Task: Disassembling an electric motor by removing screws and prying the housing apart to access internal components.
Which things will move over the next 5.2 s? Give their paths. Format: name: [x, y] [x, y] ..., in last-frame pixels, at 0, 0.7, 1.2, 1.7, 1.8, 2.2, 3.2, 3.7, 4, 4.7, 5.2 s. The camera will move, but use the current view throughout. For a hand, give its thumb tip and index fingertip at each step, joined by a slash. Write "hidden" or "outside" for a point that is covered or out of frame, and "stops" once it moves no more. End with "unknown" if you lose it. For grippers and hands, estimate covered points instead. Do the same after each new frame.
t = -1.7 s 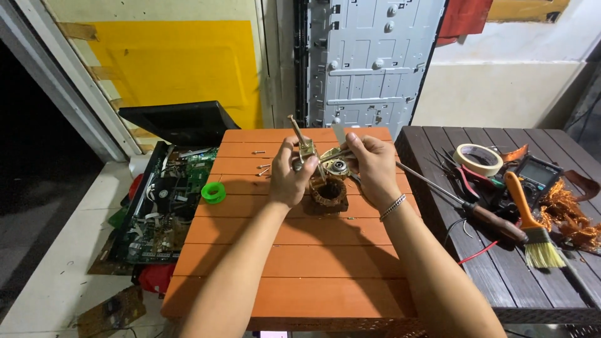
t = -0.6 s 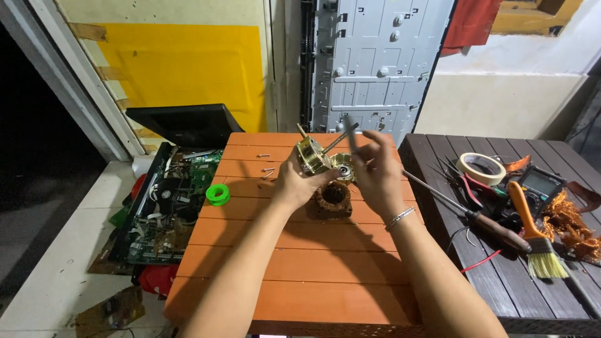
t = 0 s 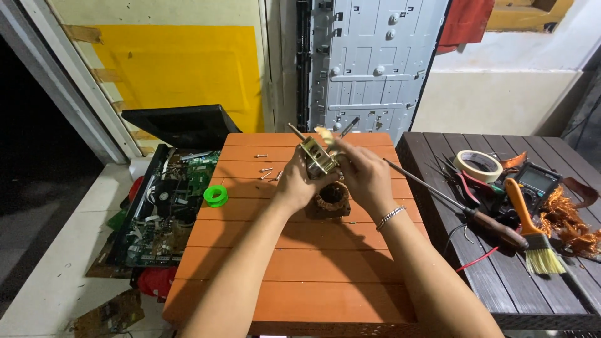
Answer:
thin metal cutter blade: [326, 136] [332, 133] [336, 131] [334, 134] [328, 139] [334, 132] [333, 134] [331, 137] [329, 137] [326, 141] [347, 128]
left hand: [345, 179]/[318, 151] [332, 172]/[321, 153] [324, 167]/[314, 145] [325, 166]/[312, 147] [326, 165]/[313, 147] [325, 163]/[315, 146] [314, 165]/[321, 149] [316, 164]/[320, 148] [311, 165]/[315, 150] [317, 165]/[322, 150] [319, 160]/[322, 166]
right hand: [346, 152]/[337, 137] [345, 153]/[339, 139] [348, 153]/[340, 139] [345, 157]/[337, 140] [343, 158]/[334, 143] [350, 152]/[341, 136] [348, 154]/[340, 142] [349, 155]/[339, 139] [346, 155]/[337, 141] [351, 155]/[341, 140] [358, 149]/[349, 131]

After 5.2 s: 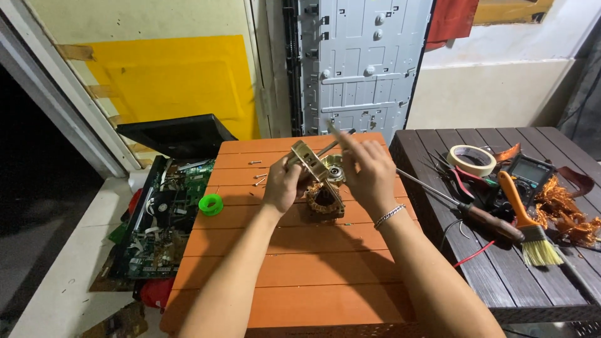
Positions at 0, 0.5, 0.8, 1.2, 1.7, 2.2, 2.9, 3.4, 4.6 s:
thin metal cutter blade: [334, 130] [335, 133] [342, 132] [330, 133] [345, 130] [328, 136] [315, 152] [341, 131] [336, 131]
left hand: [309, 163]/[314, 169] [302, 159]/[312, 170] [301, 157]/[308, 169] [304, 161]/[309, 170] [310, 161]/[312, 163] [313, 169]/[305, 148] [311, 164]/[293, 145] [313, 165]/[299, 146] [317, 175]/[317, 155]
right hand: [347, 150]/[336, 133] [344, 153]/[339, 136] [351, 150]/[347, 132] [343, 152]/[335, 135] [353, 149]/[348, 130] [346, 151]/[338, 137] [331, 160]/[323, 150] [348, 150]/[342, 134] [352, 148]/[344, 133]

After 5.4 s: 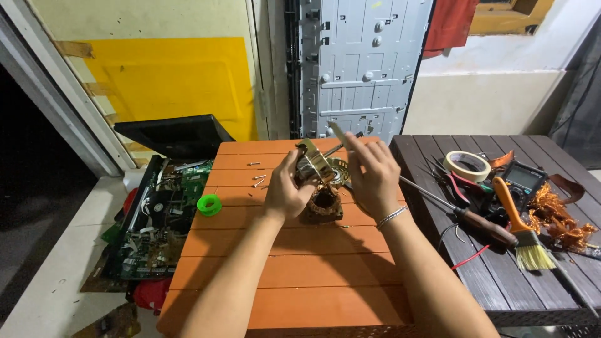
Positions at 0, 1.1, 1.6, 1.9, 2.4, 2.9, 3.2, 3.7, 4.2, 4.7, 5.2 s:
brass motor end cover with cross pins: [316, 161] [312, 157] [312, 157] [312, 159] [311, 157] [313, 160] [312, 159] [289, 149] [313, 161] [319, 162] [323, 157]
motor rotor with steel shaft: [306, 168] [303, 163] [304, 163] [303, 164] [302, 164] [303, 168] [304, 167] [281, 159] [302, 167] [307, 172] [308, 164]
thin metal cutter blade: [339, 132] [343, 136] [357, 130] [332, 142] [353, 128] [336, 137] [354, 129] [345, 165] hidden hidden hidden
left hand: [319, 176]/[316, 153] [317, 172]/[307, 155] [315, 174]/[303, 159] [314, 172]/[304, 159] [312, 172]/[302, 156] [313, 175]/[308, 158] [312, 175]/[307, 157] [298, 157]/[284, 144] [308, 173]/[312, 153] [311, 162]/[321, 160] [331, 170]/[319, 150]
right hand: [356, 147]/[348, 131] [351, 152]/[343, 136] [363, 148]/[357, 129] [346, 157]/[338, 140] [360, 148]/[354, 128] [347, 156]/[338, 138] [359, 149]/[353, 128] [350, 175]/[347, 166] [329, 164]/[330, 139] [312, 179]/[324, 143] [318, 173]/[330, 138]

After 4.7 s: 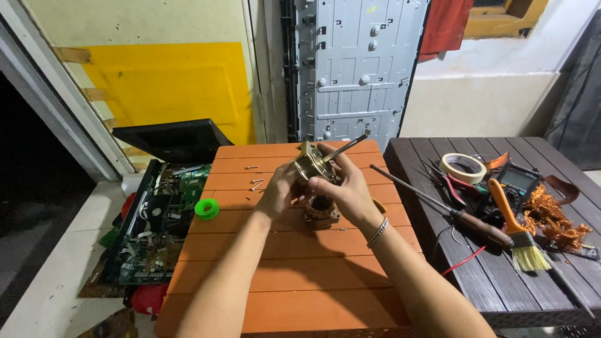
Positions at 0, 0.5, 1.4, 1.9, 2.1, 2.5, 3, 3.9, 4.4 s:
brass motor end cover with cross pins: [316, 165] [319, 160] [329, 157] [335, 151] [334, 152] [341, 142] [337, 148] [288, 155] [275, 166]
motor rotor with steel shaft: [304, 175] [305, 167] [302, 176] [299, 167] [298, 175] [303, 165] [298, 174] [221, 156] [235, 158]
left hand: [308, 165]/[318, 163] [328, 173]/[316, 153] [301, 159]/[311, 169] [313, 168]/[310, 163] [299, 157]/[304, 169] [322, 171]/[314, 152] [302, 160]/[306, 174] [232, 142]/[221, 147] [251, 147]/[232, 149]
right hand: [309, 182]/[321, 146] [315, 176]/[327, 141] [320, 172]/[332, 138] [330, 165]/[340, 134] [326, 169]/[338, 133] [344, 156]/[350, 131] [334, 162]/[345, 129] [290, 175]/[292, 134] [294, 179]/[270, 153]

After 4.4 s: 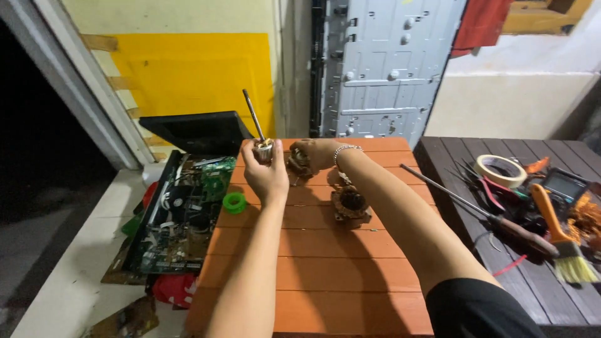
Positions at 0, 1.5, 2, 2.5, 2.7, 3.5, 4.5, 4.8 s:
brass motor end cover with cross pins: [300, 161] [310, 155] stops
motor rotor with steel shaft: [263, 150] [340, 168] [338, 170] [341, 172] [342, 170] [334, 174] [341, 176] [341, 176]
left hand: [280, 140]/[260, 141] [358, 175]/[342, 161] [358, 175]/[341, 163] [360, 177]/[343, 164] [361, 177]/[344, 162] [348, 178]/[340, 171] [355, 177]/[346, 174] [353, 176]/[345, 177]
right hand: [318, 175]/[294, 147] [368, 160]/[374, 148] [369, 163]/[374, 159] [372, 164]/[380, 156] [382, 159]/[384, 155] [375, 162]/[373, 159] [379, 165]/[371, 152] [385, 161]/[379, 144]

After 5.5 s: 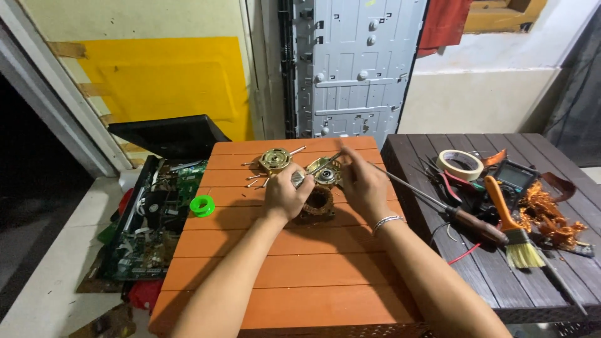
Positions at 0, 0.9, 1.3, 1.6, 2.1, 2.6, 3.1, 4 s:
thin metal cutter blade: [339, 145] [324, 155] [318, 159] [330, 147] [315, 161] [362, 134] [344, 155] [324, 169]
left hand: [313, 178]/[305, 181] [313, 179]/[305, 181] [311, 176]/[305, 182] [302, 165]/[302, 184] [300, 165]/[303, 185] [314, 165]/[302, 164] [325, 176]/[303, 165] [331, 182]/[310, 168]
right hand: [344, 164]/[336, 149] [334, 168]/[323, 157] [330, 172]/[322, 157] [337, 168]/[332, 152] [329, 173]/[322, 157] [357, 156]/[358, 145] [348, 159]/[346, 156] [328, 171]/[327, 163]

